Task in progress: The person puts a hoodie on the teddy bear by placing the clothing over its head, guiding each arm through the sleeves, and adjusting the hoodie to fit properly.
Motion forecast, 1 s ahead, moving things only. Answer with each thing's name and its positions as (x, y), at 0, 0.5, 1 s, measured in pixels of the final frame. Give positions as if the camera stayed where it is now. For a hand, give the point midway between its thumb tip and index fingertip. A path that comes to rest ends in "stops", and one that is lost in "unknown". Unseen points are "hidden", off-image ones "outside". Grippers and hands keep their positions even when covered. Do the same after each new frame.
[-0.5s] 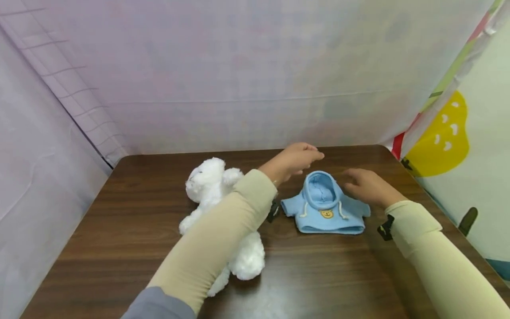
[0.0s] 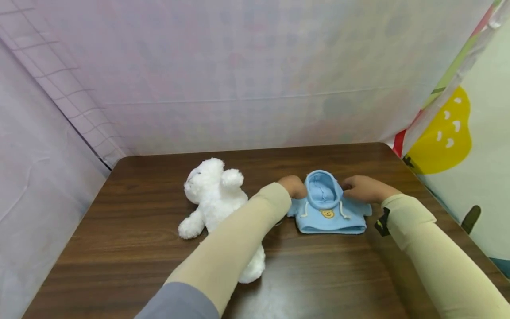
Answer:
small light blue hoodie: (327, 206) (327, 201) (329, 177)
right hand: (346, 192) (345, 187) (353, 168)

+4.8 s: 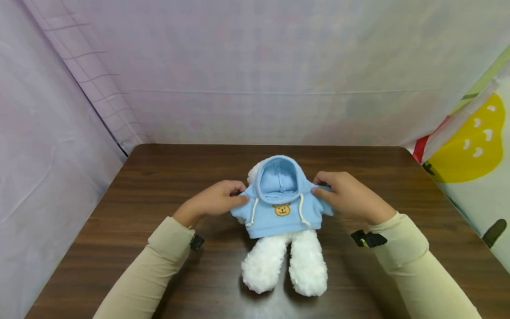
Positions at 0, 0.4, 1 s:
small light blue hoodie: (281, 200) (278, 174) (271, 125)
left hand: (255, 199) (254, 170) (249, 126)
right hand: (317, 190) (318, 160) (312, 119)

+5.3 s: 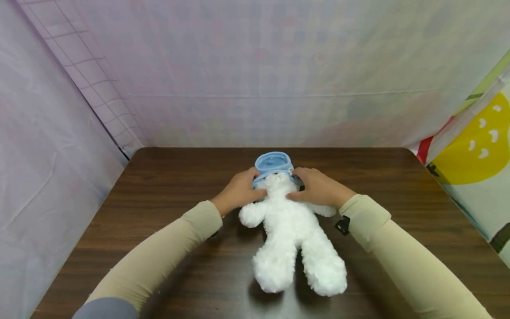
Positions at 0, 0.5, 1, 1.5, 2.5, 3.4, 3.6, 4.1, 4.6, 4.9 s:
small light blue hoodie: hidden (277, 166) (278, 165) (279, 170) (280, 178) (279, 182) (279, 183) (279, 186) stops

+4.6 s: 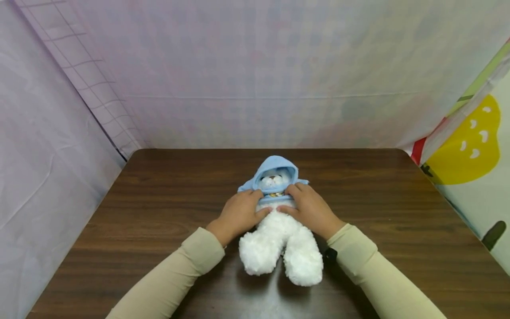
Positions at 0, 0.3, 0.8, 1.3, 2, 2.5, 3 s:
white teddy bear: (277, 221) (277, 221) (277, 221) (276, 221) (283, 218) (283, 216) (291, 218)
small light blue hoodie: (274, 188) (273, 188) (274, 187) (273, 187) (274, 183) (277, 182) (269, 163)
left hand: (274, 204) (274, 204) (274, 203) (274, 202) (281, 203) (283, 202) (283, 190)
right hand: (288, 201) (287, 201) (287, 200) (287, 200) (309, 193) (304, 192) (298, 183)

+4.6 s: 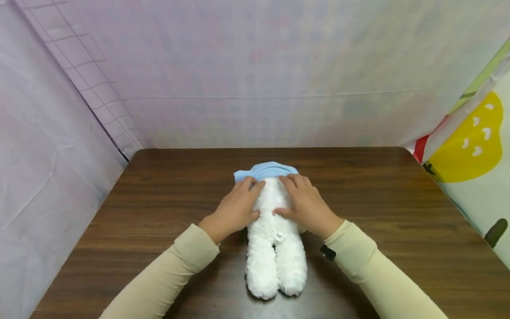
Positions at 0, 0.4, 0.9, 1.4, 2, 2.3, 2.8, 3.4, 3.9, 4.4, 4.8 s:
small light blue hoodie: hidden (269, 170) (270, 178) (271, 185) (272, 188) (273, 187) (273, 185) (273, 188) (273, 186) (273, 181) (273, 182)

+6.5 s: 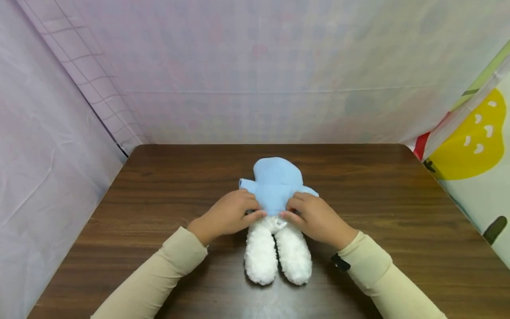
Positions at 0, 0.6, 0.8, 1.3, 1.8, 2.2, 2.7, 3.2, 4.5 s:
left hand: (269, 215) (278, 195) (277, 195) (276, 199) (274, 202) (273, 206) (272, 208) (270, 209) (275, 199)
right hand: (292, 214) (289, 194) (288, 197) (289, 201) (291, 205) (290, 206) (290, 207) (290, 208) (286, 197)

